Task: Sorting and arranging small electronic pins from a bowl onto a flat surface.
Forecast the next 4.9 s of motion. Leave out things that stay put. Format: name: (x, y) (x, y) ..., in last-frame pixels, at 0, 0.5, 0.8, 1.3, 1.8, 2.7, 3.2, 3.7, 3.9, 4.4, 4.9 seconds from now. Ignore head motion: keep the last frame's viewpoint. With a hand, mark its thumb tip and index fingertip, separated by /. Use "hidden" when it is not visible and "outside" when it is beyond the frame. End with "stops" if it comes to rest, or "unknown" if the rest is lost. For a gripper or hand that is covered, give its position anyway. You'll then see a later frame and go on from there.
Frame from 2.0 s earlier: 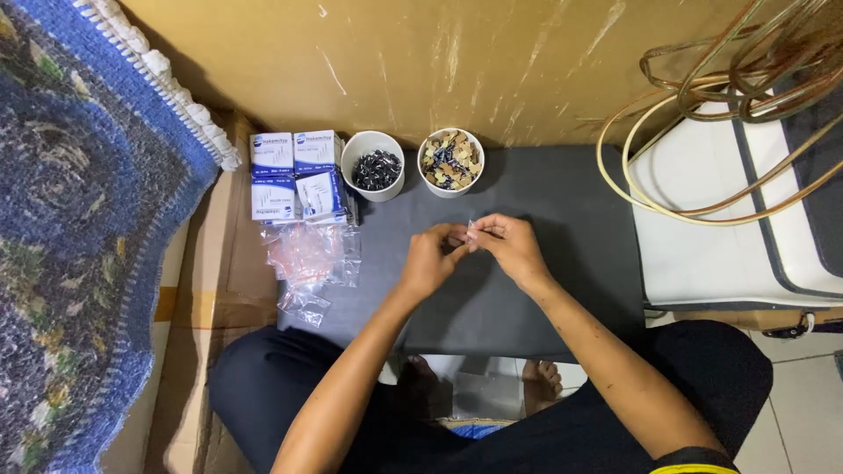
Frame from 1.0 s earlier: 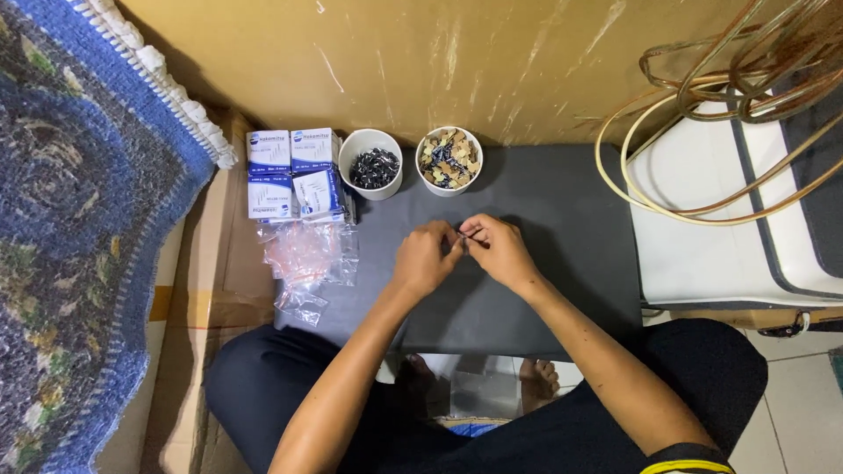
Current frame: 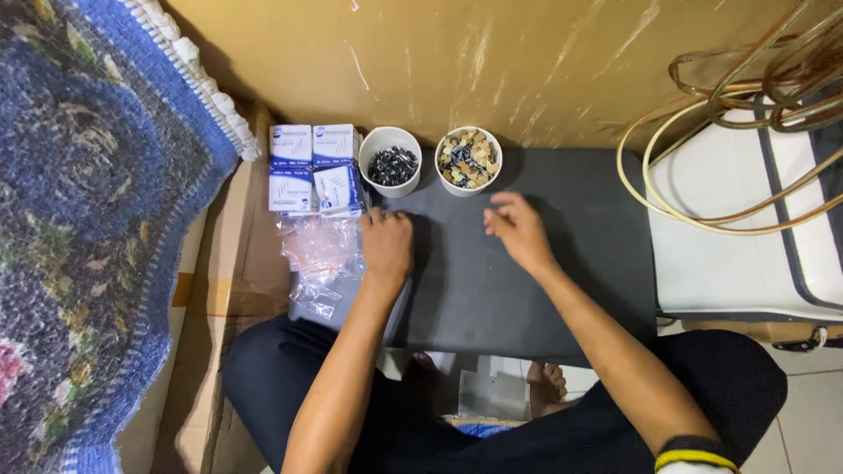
small clear plastic bag: (361, 234) (391, 242) stops
white paper cup of tan and black pins: (468, 161) (470, 162) (496, 189) (501, 197) (510, 198) (520, 199) stops
left hand: (401, 227)/(400, 220) (423, 251)/(422, 229) (464, 239)/(469, 198) (483, 257)/(496, 221) (485, 249)/(500, 222) (480, 263)/(472, 218) (475, 264)/(470, 228) (476, 263)/(474, 226) (482, 265)/(477, 216) (479, 276)/(485, 232) (478, 274)/(489, 217)
right hand: (490, 215)/(492, 201) (498, 165)/(494, 160) (524, 194)/(524, 186) (527, 196)/(529, 194) (537, 196)/(540, 190) (527, 202)/(549, 178) (532, 201)/(555, 177) stops

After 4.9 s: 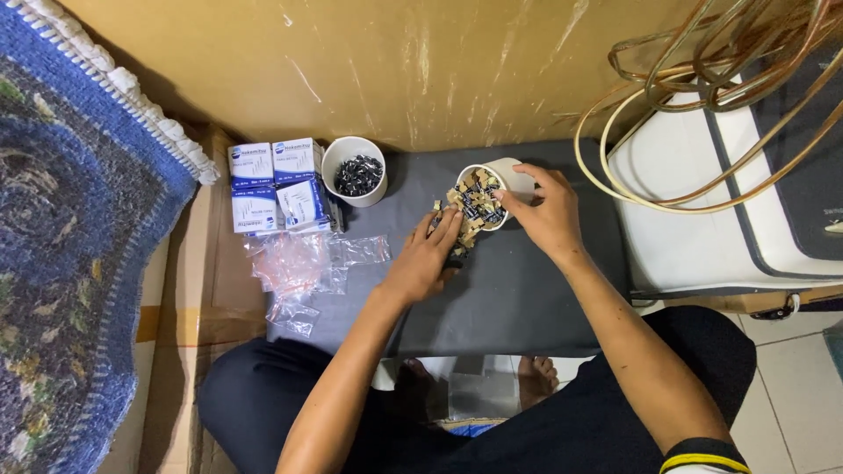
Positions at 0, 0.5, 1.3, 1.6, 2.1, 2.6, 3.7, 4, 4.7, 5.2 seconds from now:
white paper cup of tan and black pins: (490, 194) (494, 189) (480, 194) (497, 179) (450, 177) (418, 167) stops
left hand: (453, 273)/(457, 216) (446, 262)/(442, 214) (455, 251)/(457, 190) (455, 266)/(444, 212) (441, 277)/(429, 228) (440, 284)/(431, 235) (398, 227)/(385, 194) (402, 230)/(390, 197) (436, 269)/(423, 220) (420, 254)/(404, 219)
right hand: (500, 196)/(517, 169) (509, 187)/(524, 167) (507, 182)/(507, 180) (527, 172)/(528, 171) (478, 161)/(475, 170) (452, 160)/(445, 169) (440, 194)/(444, 177) (442, 197)/(446, 167) (453, 268)/(455, 221) (450, 264)/(454, 224)

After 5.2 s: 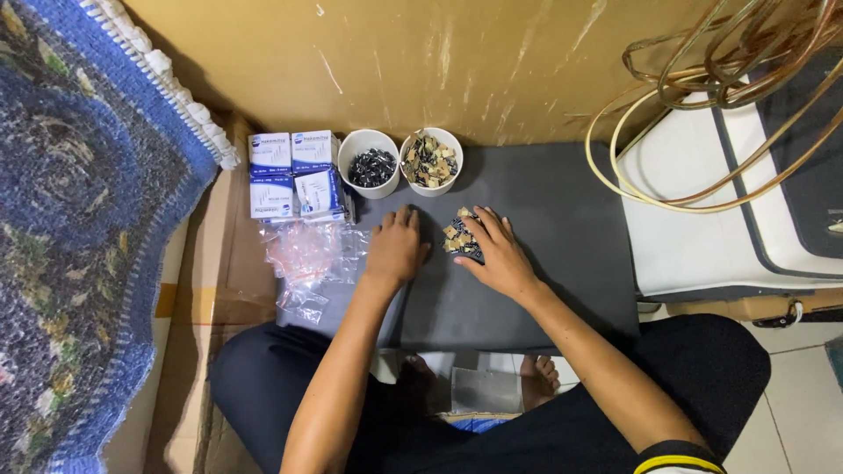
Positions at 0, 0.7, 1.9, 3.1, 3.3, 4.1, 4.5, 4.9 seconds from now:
pile of tan and black pins: (461, 236) (461, 237) (471, 232) (406, 231) (390, 232) (401, 231) (387, 228) (385, 223)
left hand: (428, 248)/(414, 213) (418, 175)/(420, 156) (462, 222)/(463, 209) (397, 285)/(390, 244) (403, 292)/(386, 250) (398, 276)/(386, 250) (392, 277)/(382, 250) (387, 278)/(378, 251)
right hand: (458, 258)/(463, 219) (456, 258)/(462, 213) (474, 256)/(494, 190) (407, 253)/(399, 221) (395, 253)/(383, 222) (417, 246)/(415, 240) (399, 236)/(399, 225) (389, 241)/(387, 229)

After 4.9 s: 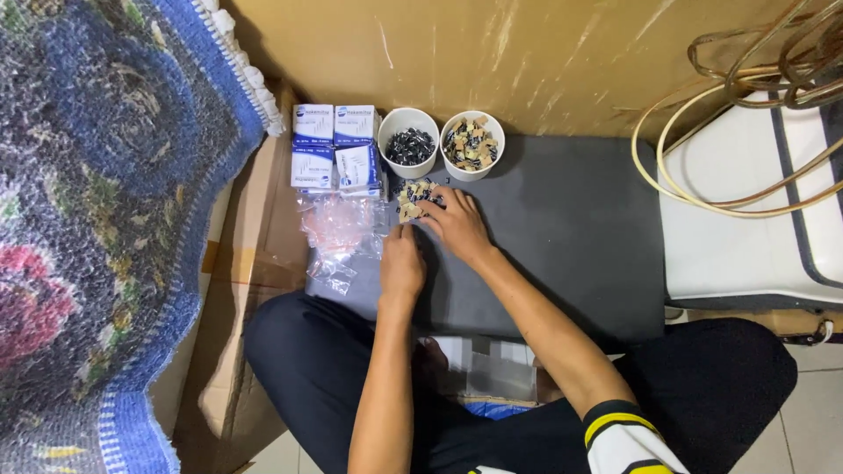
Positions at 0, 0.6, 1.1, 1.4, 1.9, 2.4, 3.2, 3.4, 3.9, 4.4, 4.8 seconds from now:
small bunch of tan and black pins: hidden hidden (471, 218) (492, 216) (492, 209) stops
left hand: (415, 255)/(408, 228) (424, 256)/(416, 234) (440, 243)/(432, 218) (466, 248)/(472, 224) (481, 258)/(495, 218) (478, 260)/(484, 228) stops
right hand: (421, 218)/(420, 206) (435, 223)/(432, 220) (481, 232)/(476, 226) (519, 251)/(504, 231) (506, 227)/(501, 221) (518, 215)/(513, 212) (533, 207)/(529, 204) (533, 207)/(532, 202) (510, 214)/(510, 208) (551, 200)/(550, 195) (513, 222)/(510, 212)

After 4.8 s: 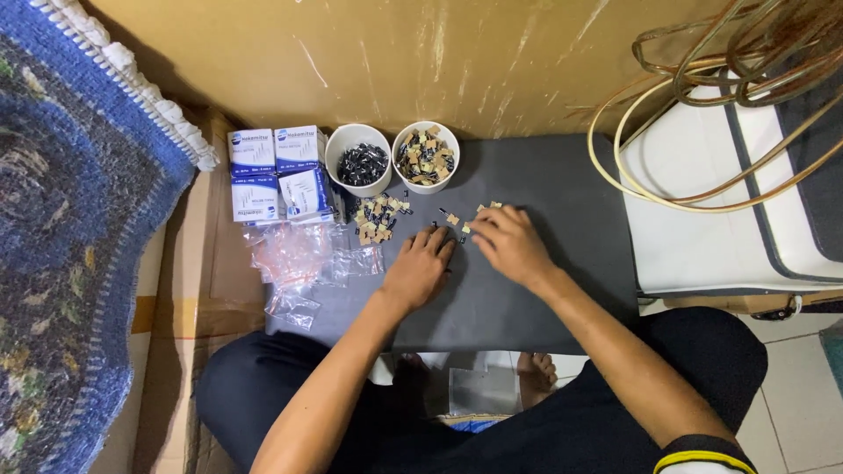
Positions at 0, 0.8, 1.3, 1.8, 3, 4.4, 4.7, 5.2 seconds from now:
small bunch of tan and black pins: (458, 222) (474, 219) (477, 217) (474, 220) (478, 223) (508, 212) (508, 212) (498, 224)
left hand: (446, 277)/(451, 244) (442, 230)/(443, 205) (444, 232)/(446, 224) (441, 252)/(434, 236) (419, 237)/(419, 217) (454, 246)/(459, 243) (466, 246)/(464, 240) (451, 248)/(445, 243)
right hand: (477, 237)/(473, 227) (483, 235)/(475, 230) (489, 224)/(485, 220) (485, 232)/(482, 223) (469, 253)/(465, 225) (470, 249)/(466, 232) (477, 239)/(473, 237) (512, 222)/(508, 207)

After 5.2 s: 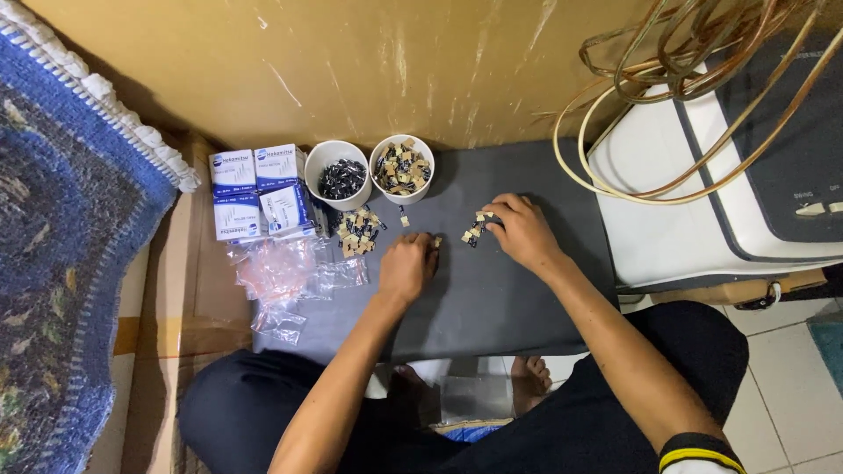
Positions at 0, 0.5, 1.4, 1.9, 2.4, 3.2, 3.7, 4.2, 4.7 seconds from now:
left hand: (434, 254)/(428, 250) (447, 262)/(454, 236) (444, 270)/(465, 249) (446, 268)/(464, 250) (446, 264)/(462, 244) (436, 261)/(448, 236) (435, 259)/(442, 232) stops
right hand: (491, 225)/(486, 212) (477, 244)/(473, 223) (485, 233)/(480, 228) (485, 234)/(478, 229) (481, 235)/(478, 225) (468, 252)/(463, 243) (458, 272)/(457, 252) (474, 256)/(468, 247) (467, 249)/(465, 238)

